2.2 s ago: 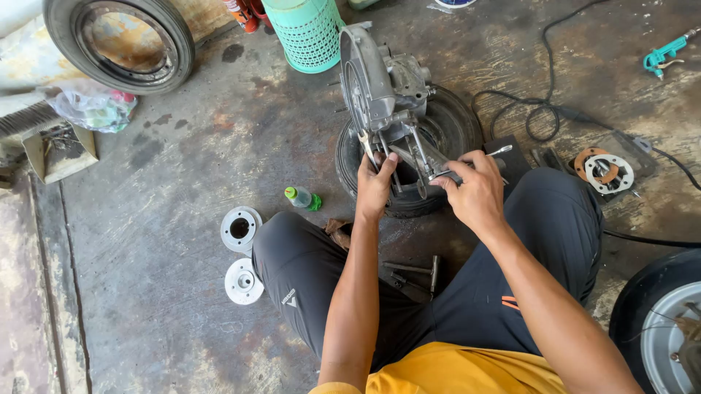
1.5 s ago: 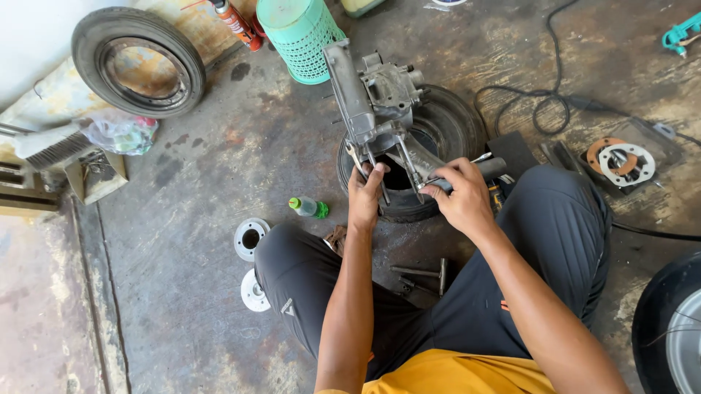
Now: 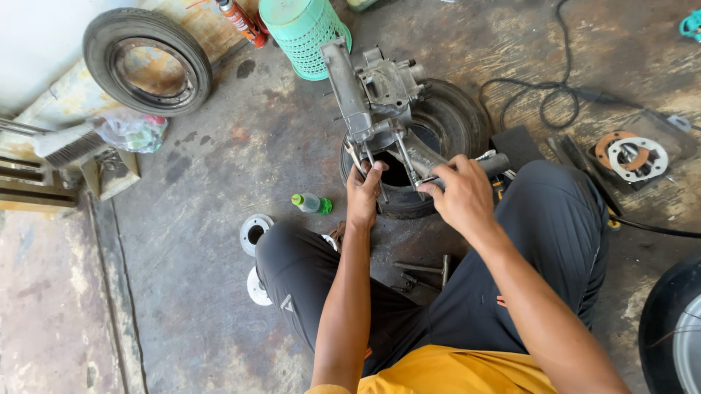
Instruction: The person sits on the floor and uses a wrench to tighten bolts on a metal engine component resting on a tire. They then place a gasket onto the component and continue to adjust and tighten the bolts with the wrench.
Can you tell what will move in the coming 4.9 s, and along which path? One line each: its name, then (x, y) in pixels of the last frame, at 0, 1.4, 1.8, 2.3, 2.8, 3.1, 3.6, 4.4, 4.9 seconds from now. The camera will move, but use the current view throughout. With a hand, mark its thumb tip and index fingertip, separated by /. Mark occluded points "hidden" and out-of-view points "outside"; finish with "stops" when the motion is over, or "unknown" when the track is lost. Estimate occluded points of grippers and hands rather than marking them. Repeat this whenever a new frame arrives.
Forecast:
shiny silver combination wrench: (460, 169) (425, 206) (470, 184) (472, 172) (480, 171) (479, 170) (483, 171) (482, 171) (477, 167)
darker steel wrench: (361, 170) (347, 183) (378, 183) (390, 184) (393, 182) (402, 157) (399, 166) (394, 180) (402, 179)
left hand: (379, 161)/(368, 172) (354, 180)/(364, 189) (372, 191)/(375, 182) (384, 190)/(383, 189) (379, 186)/(384, 180) (388, 170)/(391, 175) (372, 164)/(373, 174) (382, 184)/(384, 182) (385, 182)/(391, 181)
right hand: (423, 189)/(434, 177) (412, 172)/(403, 189) (477, 154)/(455, 157) (493, 165)/(480, 162) (497, 156)/(494, 154) stops

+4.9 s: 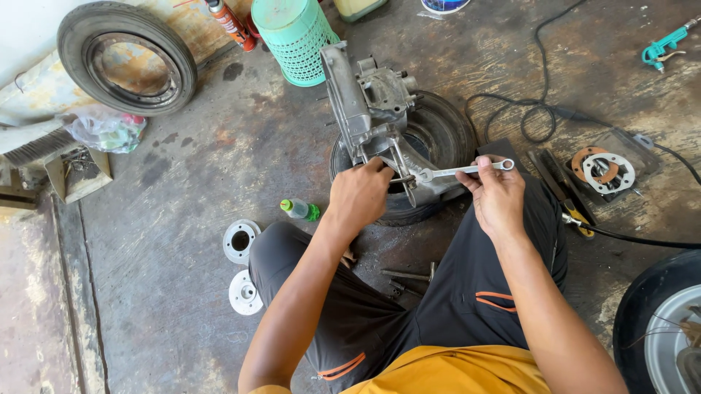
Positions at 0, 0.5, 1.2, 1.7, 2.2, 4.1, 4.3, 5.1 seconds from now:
grey metal engine casing: (369, 101) (369, 101) (369, 101) (369, 101) (369, 101) (352, 114) (330, 135) (354, 110)
shiny silver combination wrench: (466, 170) (493, 166) (436, 197) (422, 197) (422, 193) hidden hidden (436, 196)
darker steel wrench: (394, 181) (377, 181) (373, 182) (371, 187) (372, 192) (390, 200) (351, 200) (341, 207)
left hand: (378, 183)/(383, 182) (367, 189)/(372, 170) (354, 171)/(367, 161) (355, 178)/(363, 168) (361, 183)/(367, 173) (391, 186)/(397, 186) (371, 183)/(374, 182) (354, 177)/(359, 181)
right hand: (487, 158)/(484, 159) (510, 142)/(491, 139) (428, 200)/(425, 190) (419, 198)/(432, 204) (423, 197)/(432, 198) (442, 188)/(453, 188) (418, 210)/(439, 207) (424, 177)/(416, 196)

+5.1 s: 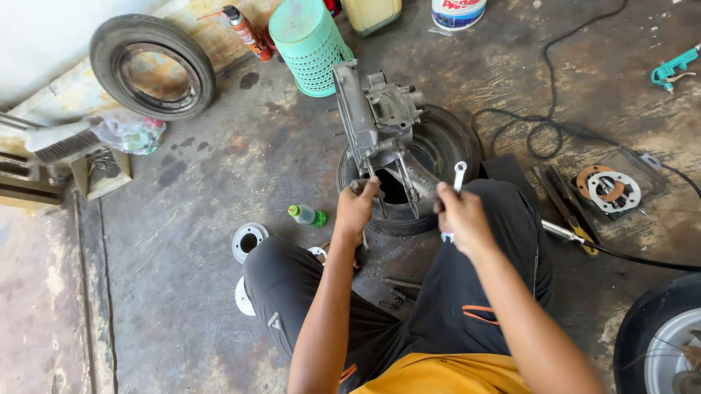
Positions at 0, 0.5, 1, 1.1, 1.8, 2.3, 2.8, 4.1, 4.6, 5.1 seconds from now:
shiny silver combination wrench: (453, 201) (431, 210) (431, 210) (433, 212) (452, 204) (438, 204) (434, 210) (437, 208) stops
darker steel wrench: (358, 208) (377, 228) (381, 230) (384, 233) (394, 240) (392, 237) (388, 238) (395, 238) stops
left hand: (373, 180)/(377, 184) (392, 187)/(392, 194) (393, 189)/(395, 195) (393, 188)/(397, 195) (375, 186)/(403, 193) (373, 185)/(396, 190) (374, 182)/(395, 188) (384, 184)/(404, 191) (388, 186)/(405, 192) (390, 191)/(405, 195)
right hand: (442, 182)/(433, 201) (412, 193)/(412, 209) (424, 188)/(412, 203) (428, 190)/(415, 204) (440, 184)/(426, 200) (417, 194)/(420, 212) (414, 201)/(413, 214) (414, 198)/(415, 212) (414, 194)/(413, 206) (411, 199)/(415, 201)

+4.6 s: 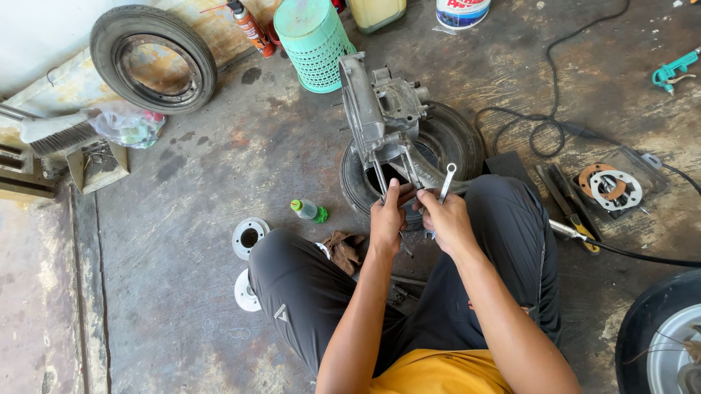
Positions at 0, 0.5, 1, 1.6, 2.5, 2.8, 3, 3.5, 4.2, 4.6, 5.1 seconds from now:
darker steel wrench: (400, 233) (404, 234) (401, 230) (396, 225) (405, 238) (406, 237) (407, 239) (406, 239) (405, 246) (400, 240) (399, 240)
left hand: (392, 179)/(409, 185) (395, 184)/(409, 188) (394, 180)/(408, 184) (393, 181)/(402, 183) (403, 187)/(414, 192) (406, 189)/(416, 195) (408, 191)/(415, 199) (414, 192)/(417, 200) (421, 207)/(422, 201) (404, 204)/(405, 207) (404, 203)/(405, 197)
right hand: (419, 187)/(418, 199) (415, 192)/(420, 194) (419, 193)/(422, 191) (414, 193)/(417, 194) (419, 194)/(426, 194) (422, 194)/(428, 194) (421, 195)/(427, 194) (422, 199)/(429, 197) (431, 195)/(429, 218) (430, 180)/(424, 200) (421, 184)/(423, 196)

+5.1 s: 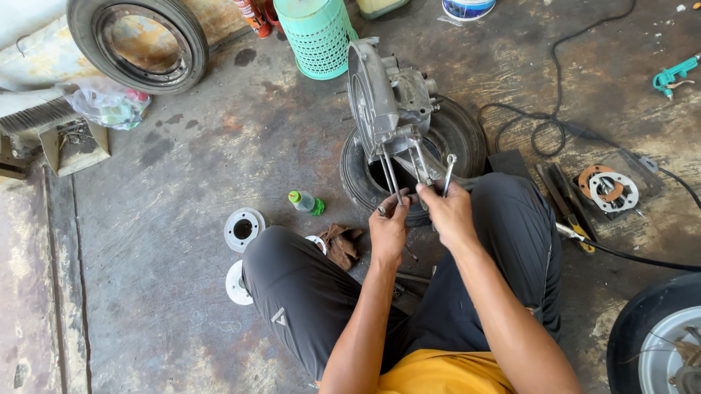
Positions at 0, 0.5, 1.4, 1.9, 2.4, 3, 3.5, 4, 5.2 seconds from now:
darker steel wrench: (399, 236) (391, 231) (392, 225) stops
left hand: (405, 198)/(405, 192) (389, 195)/(392, 189) (391, 190)/(393, 184) (392, 189)/(395, 182) stops
right hand: (424, 179)/(425, 192) (423, 183)/(426, 186) (435, 175)/(429, 195) (434, 174)/(442, 189) (428, 182)/(435, 192) (435, 178)/(434, 194) (436, 178)/(429, 192) (438, 175)/(429, 194) (433, 178)/(428, 192)

